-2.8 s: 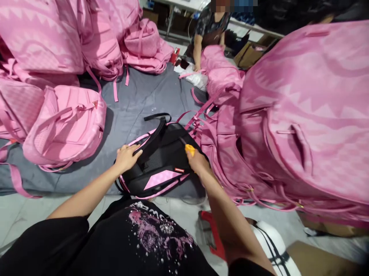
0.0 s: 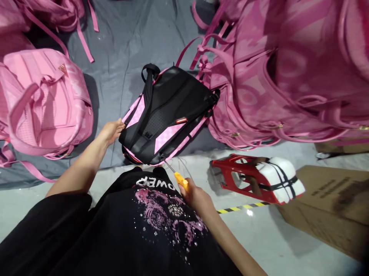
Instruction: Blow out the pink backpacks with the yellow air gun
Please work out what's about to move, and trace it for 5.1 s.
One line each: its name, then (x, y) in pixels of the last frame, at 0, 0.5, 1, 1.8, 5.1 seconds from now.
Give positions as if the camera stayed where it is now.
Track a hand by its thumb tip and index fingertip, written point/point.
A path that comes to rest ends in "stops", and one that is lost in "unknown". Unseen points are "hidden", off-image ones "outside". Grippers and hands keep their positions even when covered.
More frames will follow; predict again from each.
yellow air gun: (181, 180) (169, 166) (179, 175) (178, 166) (172, 168)
pink and black shark-mouth backpack: (167, 115) (167, 115) (148, 105) (144, 104) (151, 130)
left hand: (121, 117)/(125, 122) (128, 118)/(139, 124) (118, 120)/(128, 121) (115, 121)/(128, 122) (154, 104)/(147, 113)
right hand: (181, 186)/(184, 186) (167, 172)/(170, 172) (174, 180)/(177, 178) (174, 171)/(177, 170) (168, 175)/(170, 171)

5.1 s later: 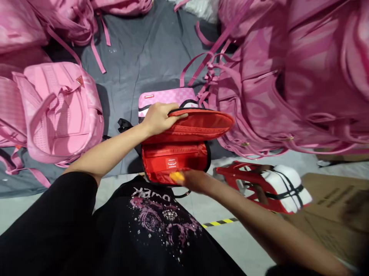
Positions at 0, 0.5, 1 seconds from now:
yellow air gun: (178, 177) (186, 169) (194, 160)
pink and black shark-mouth backpack: (176, 138) (166, 133) (171, 127)
left hand: (189, 116)/(176, 122) (159, 105)/(149, 118) (178, 106)/(166, 118)
right hand: (172, 182)/(175, 179) (192, 137)/(192, 140) (184, 156)/(185, 163)

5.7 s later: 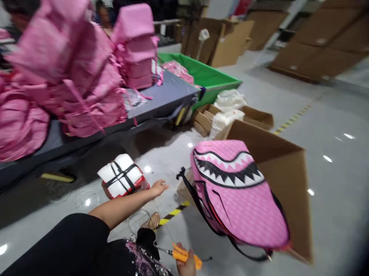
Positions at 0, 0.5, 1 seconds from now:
yellow air gun: (184, 256) (24, 225) outside
right hand: (190, 242)/(187, 247) (6, 234)/(31, 220) outside

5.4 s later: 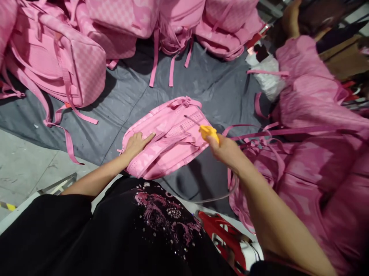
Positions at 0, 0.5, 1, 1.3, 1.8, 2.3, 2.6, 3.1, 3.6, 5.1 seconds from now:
yellow air gun: (209, 134) (215, 171) (210, 175) (198, 185) (161, 184) (164, 172) (171, 177) (173, 174) (149, 189) (152, 182)
all-pink patterned backpack: (166, 138) (173, 137) (178, 136) (178, 135) (173, 132) (176, 127) (175, 126) (176, 124) (174, 128) (183, 122)
left hand: (146, 143)/(150, 136) (159, 155)/(158, 142) (173, 158)/(174, 145) (167, 143)/(165, 134) (140, 127)/(142, 132) (147, 124)/(148, 131) (145, 122)/(148, 132) (148, 123)/(152, 131) (150, 127)/(151, 134) (141, 163)/(152, 156)
right hand: (197, 144)/(200, 156) (215, 173)/(216, 184) (215, 175)/(211, 178) (195, 193)/(194, 195) (157, 190)/(159, 192) (161, 177)/(164, 179) (166, 179)/(168, 182) (170, 179)/(170, 182) (147, 190)/(147, 190) (149, 185)/(151, 187)

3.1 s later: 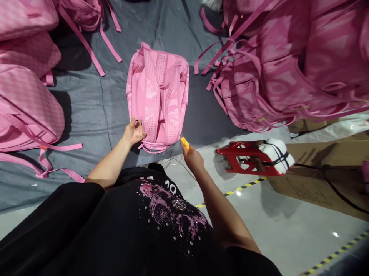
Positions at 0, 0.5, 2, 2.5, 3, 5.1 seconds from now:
yellow air gun: (185, 144) (173, 169) (172, 162) (174, 159) (179, 160) (173, 159)
all-pink patterned backpack: (158, 98) (159, 103) (164, 94) (166, 93) (166, 94) (167, 108)
left hand: (134, 115)/(141, 119) (138, 117)/(143, 122) (152, 153)/(157, 142) (156, 152)/(161, 144) (170, 135)/(179, 121) (174, 92)/(173, 95)
right hand: (185, 150)/(187, 152) (172, 171)/(173, 172) (171, 166)/(174, 167) (173, 163)/(176, 165) (180, 162)/(180, 165) (172, 154)/(172, 154)

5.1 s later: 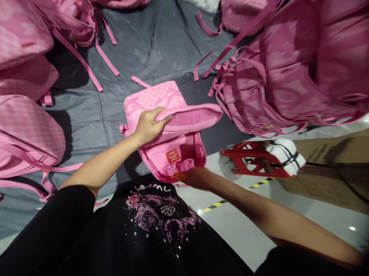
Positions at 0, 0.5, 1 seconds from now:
yellow air gun: (179, 177) (199, 175) (203, 171)
left hand: (172, 117)/(171, 117) (166, 116)/(163, 119) (174, 133)/(174, 132)
right hand: (178, 173)/(177, 171) (191, 173)/(201, 179) (204, 172)/(197, 180)

